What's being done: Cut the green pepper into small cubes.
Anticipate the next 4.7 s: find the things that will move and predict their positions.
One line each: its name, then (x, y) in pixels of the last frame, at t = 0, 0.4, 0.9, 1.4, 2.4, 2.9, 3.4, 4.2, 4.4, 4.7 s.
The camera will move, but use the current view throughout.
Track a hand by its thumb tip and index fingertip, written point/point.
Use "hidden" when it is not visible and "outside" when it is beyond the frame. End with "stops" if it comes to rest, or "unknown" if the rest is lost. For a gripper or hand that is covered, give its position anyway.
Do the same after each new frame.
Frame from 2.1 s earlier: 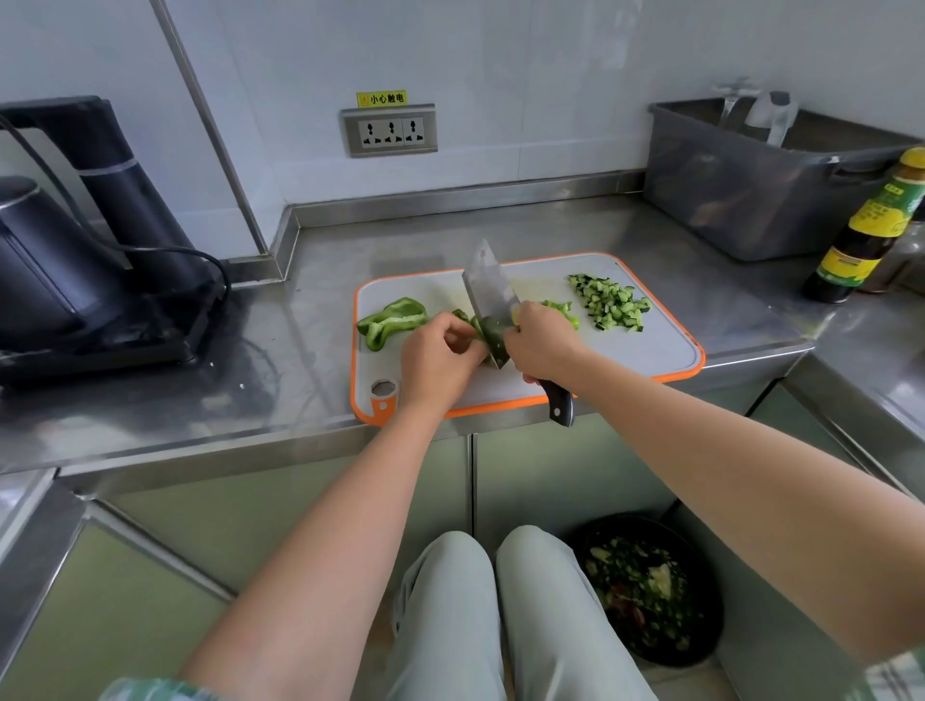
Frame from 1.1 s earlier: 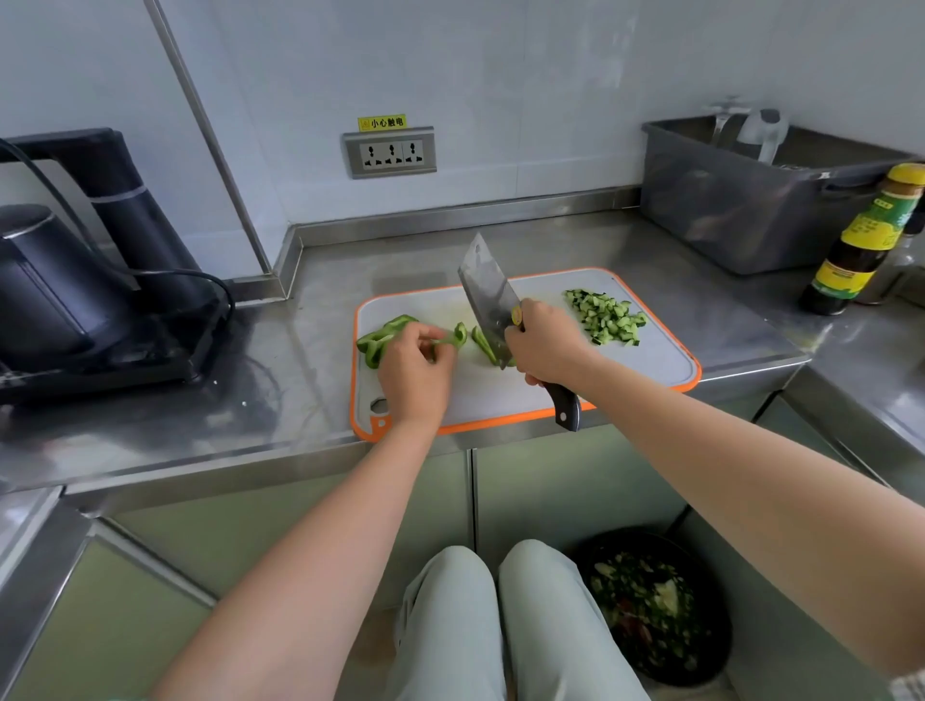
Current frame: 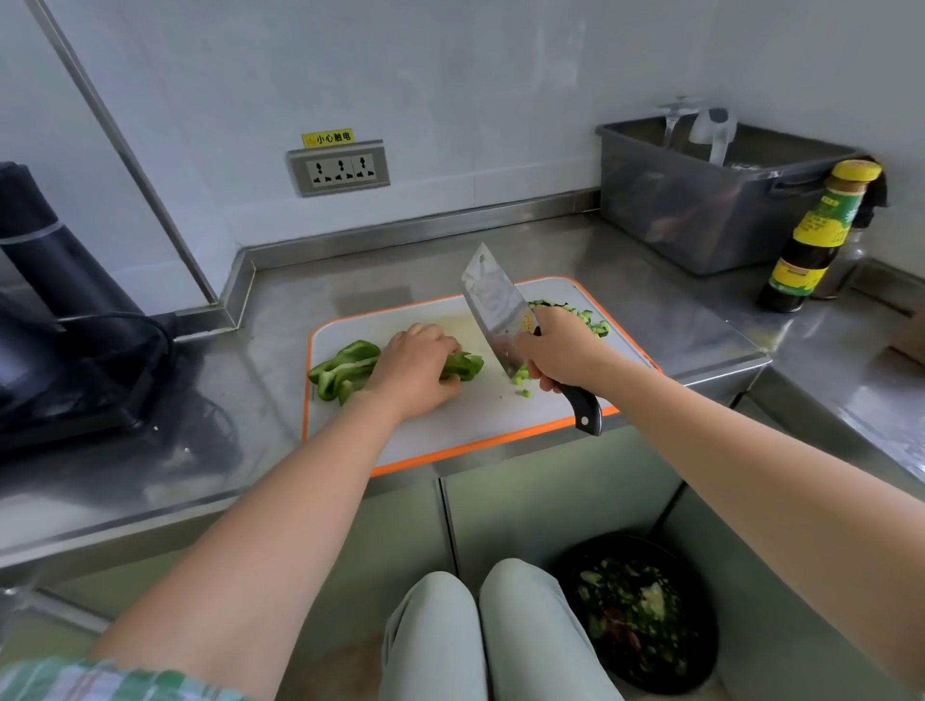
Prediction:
cleaver with black handle: (516, 330) (515, 334) (516, 334) (512, 341) (499, 360) (492, 363) (501, 299) (515, 348) (483, 357) (459, 344)
bunch of green pepper strips: (445, 366) (448, 368) (448, 365) (449, 370) (448, 374) (449, 376) (444, 365) (411, 322) (404, 324) (388, 321)
left hand: (457, 376)/(460, 345) (477, 370)/(472, 358) (473, 373)/(468, 354) (465, 383)/(462, 371) (459, 377)/(456, 369) (461, 379)/(455, 376) (459, 369)/(450, 341) (426, 321)/(413, 321) (414, 324)/(405, 320) (398, 319)/(392, 315)
right hand: (527, 337)/(531, 348) (519, 338)/(530, 352) (523, 343)/(530, 352) (520, 348)/(530, 357) (518, 363)/(516, 378) (516, 371)/(512, 374) (518, 310)/(518, 318) (531, 355)/(531, 366) (501, 360)/(500, 373) (476, 345)/(473, 354)

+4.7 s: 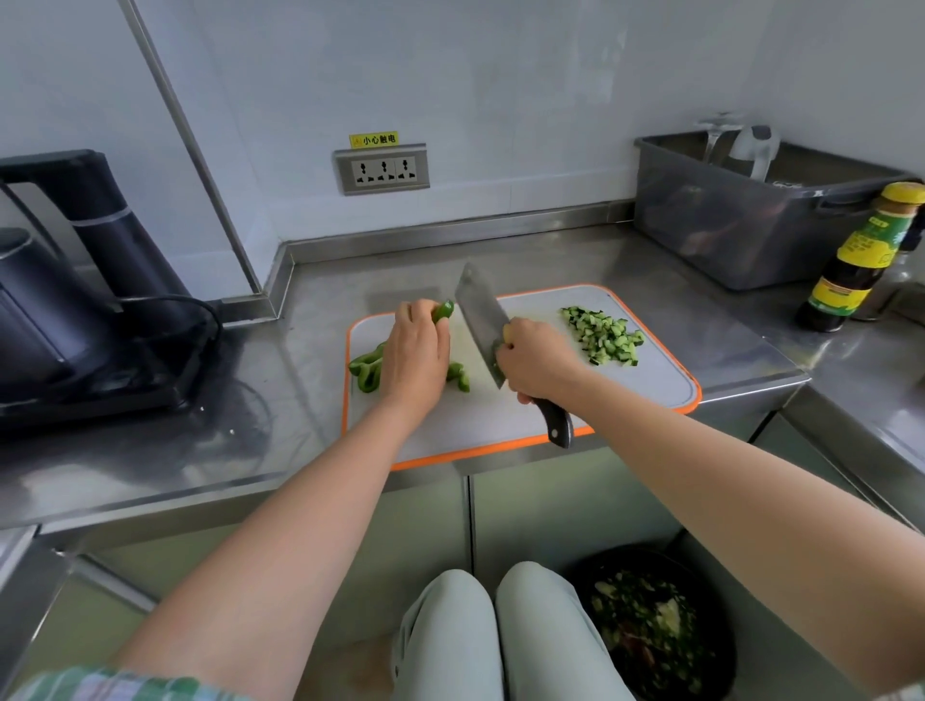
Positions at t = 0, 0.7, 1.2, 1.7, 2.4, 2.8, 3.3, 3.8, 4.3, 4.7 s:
cleaver with black handle: (499, 344) (545, 344) (547, 357) (540, 347) (529, 350) (529, 357) (532, 354) (523, 358) stops
bunch of green pepper strips: (429, 318) (488, 378) (489, 378) (488, 376) (484, 377) stops
left hand: (440, 317)/(434, 313) (507, 374)/(500, 365) (503, 374)/(500, 368) stops
right hand: (516, 346)/(512, 355) (565, 344)/(564, 356) (566, 354)/(565, 367) (558, 346)/(558, 354) (546, 351)/(547, 358) (551, 365)/(545, 373) (554, 355)/(550, 364) (539, 360)/(535, 365) (554, 362)/(551, 381) (539, 363)/(536, 366)

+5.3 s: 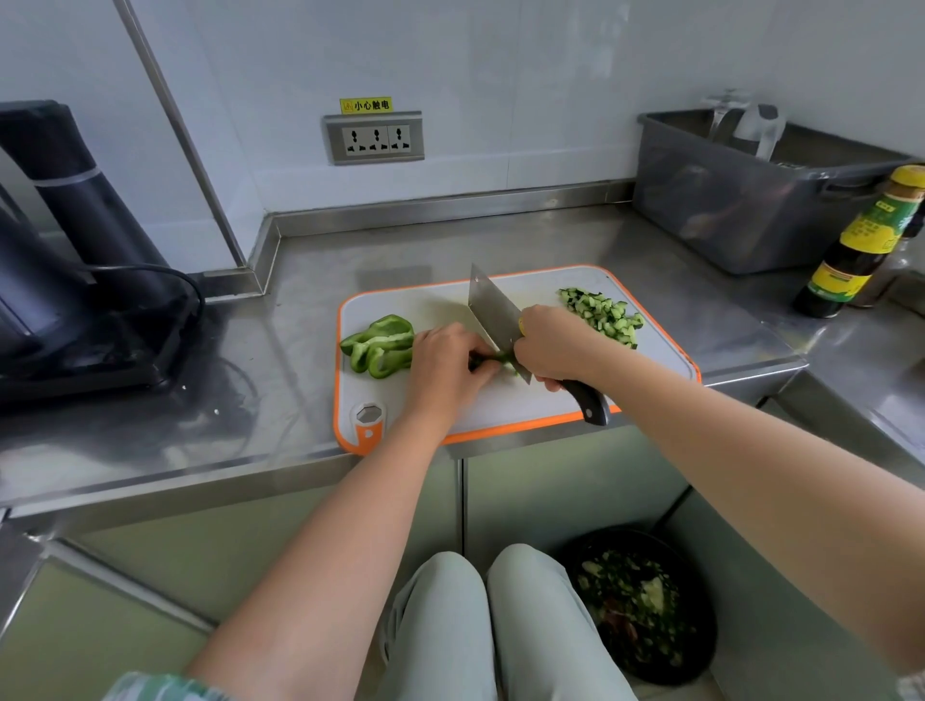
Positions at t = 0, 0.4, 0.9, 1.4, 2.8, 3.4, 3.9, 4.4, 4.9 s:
right hand: (538, 348)/(532, 356) (543, 334)/(536, 341) (529, 335)/(527, 340) (535, 352)/(528, 357) (553, 331)/(548, 336) (544, 341)/(540, 344) (551, 354)/(544, 360) (554, 339)/(548, 348) (537, 345)/(534, 349)

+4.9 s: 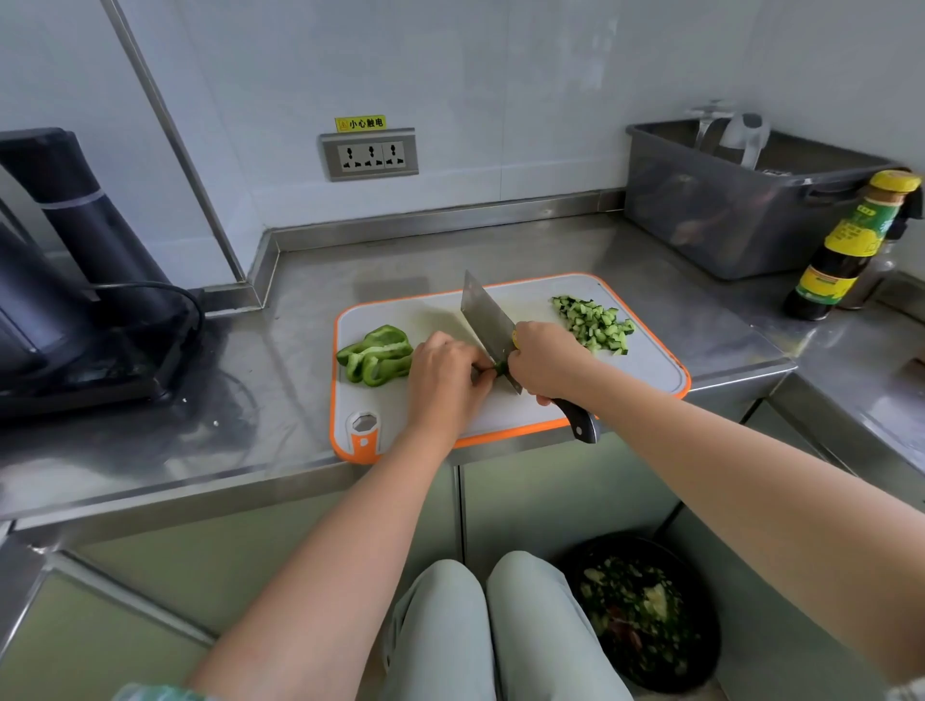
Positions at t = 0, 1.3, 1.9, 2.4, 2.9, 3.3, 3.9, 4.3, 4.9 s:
cleaver with black handle: (510, 348) (512, 352) (511, 343) (499, 350) (505, 333) (533, 345) (521, 341) stops
bunch of green pepper strips: (476, 370) (473, 370) (474, 368) (469, 370) (428, 364) (429, 363) (465, 369) stops
left hand: (484, 380)/(487, 378) (475, 380)/(481, 380) (473, 377)/(481, 375) (474, 380)/(476, 381) (436, 373)/(429, 358) (453, 372)/(431, 367) (468, 380)/(468, 367) (475, 366)/(476, 361) (472, 373)/(478, 372)
right hand: (527, 353)/(525, 356) (533, 365)/(527, 371) (534, 347)/(525, 354) (522, 359)/(515, 362) (523, 341)/(517, 345) (553, 352)/(547, 353) (535, 345)/(540, 352) (534, 343)/(542, 349) (538, 343)/(541, 359)

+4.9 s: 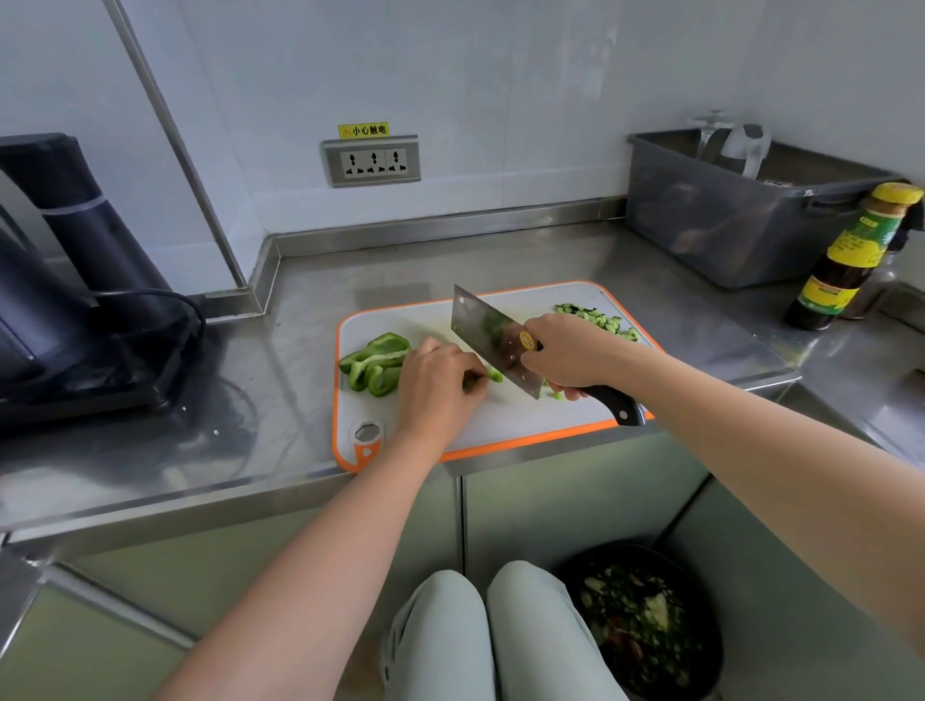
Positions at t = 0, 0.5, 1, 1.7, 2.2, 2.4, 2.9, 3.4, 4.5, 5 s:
cleaver with black handle: (522, 353) (520, 358) (519, 349) (516, 345) (507, 347) (510, 352) (508, 342) (498, 354) (499, 357) (503, 344)
right hand: (543, 353)/(546, 368) (540, 357)/(542, 366) (539, 353)/(537, 357) (535, 346)/(539, 353) (523, 350)/(526, 355) (530, 354)/(530, 360) (526, 345)/(528, 353) (513, 358)/(518, 364) (520, 366)/(515, 367) (514, 344)/(516, 350)

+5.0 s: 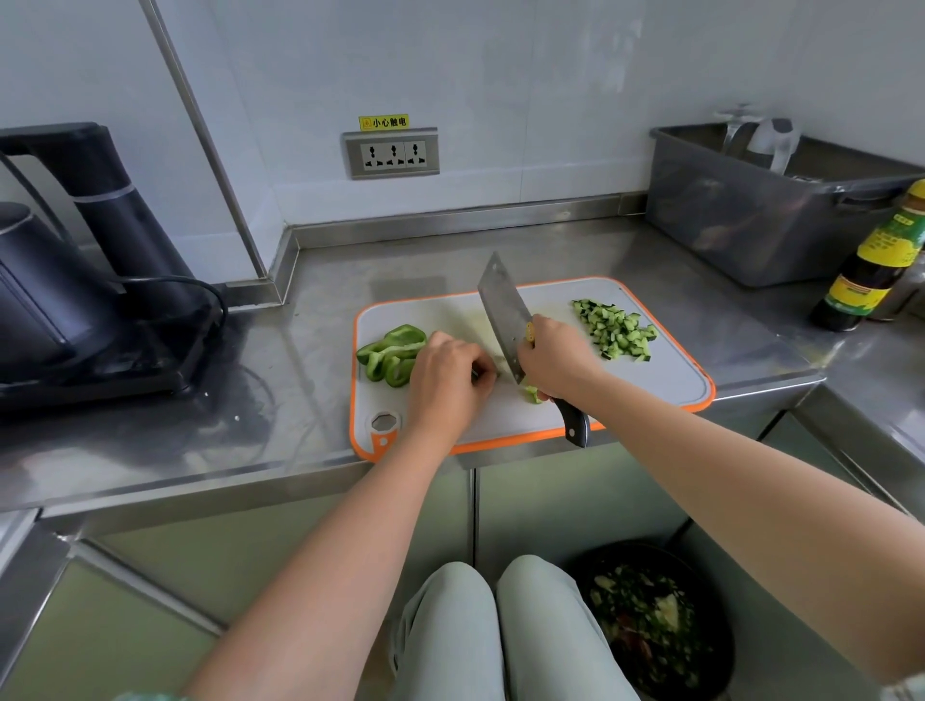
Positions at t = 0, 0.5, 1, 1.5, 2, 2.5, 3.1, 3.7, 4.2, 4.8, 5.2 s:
cleaver with black handle: (520, 338) (521, 358) (510, 357) (525, 332) (513, 352) (507, 346) (501, 352) (499, 354) (502, 357) (525, 339) (544, 362)
bunch of green pepper strips: (478, 371) (471, 376) (461, 373) (485, 370) (478, 377) (478, 378) (477, 380) (474, 380) (467, 379) (462, 367) (428, 359)
left hand: (482, 378)/(489, 376) (475, 389)/(470, 377) (450, 389)/(457, 377) (482, 377)/(485, 371) (472, 395)/(469, 393) (482, 390)/(471, 389) (485, 390)/(476, 390) (484, 394)/(475, 398) (469, 390)/(474, 392) (472, 372)/(472, 361) (417, 378)/(410, 355)
right hand: (532, 338)/(534, 344) (540, 361)/(535, 367) (531, 369)/(526, 376) (543, 335)/(541, 341) (534, 358)/(529, 358) (527, 351)/(525, 353) (523, 357)/(519, 357) (519, 357)/(515, 358) (523, 364)/(517, 363) (540, 348)/(534, 351) (552, 371)/(549, 385)

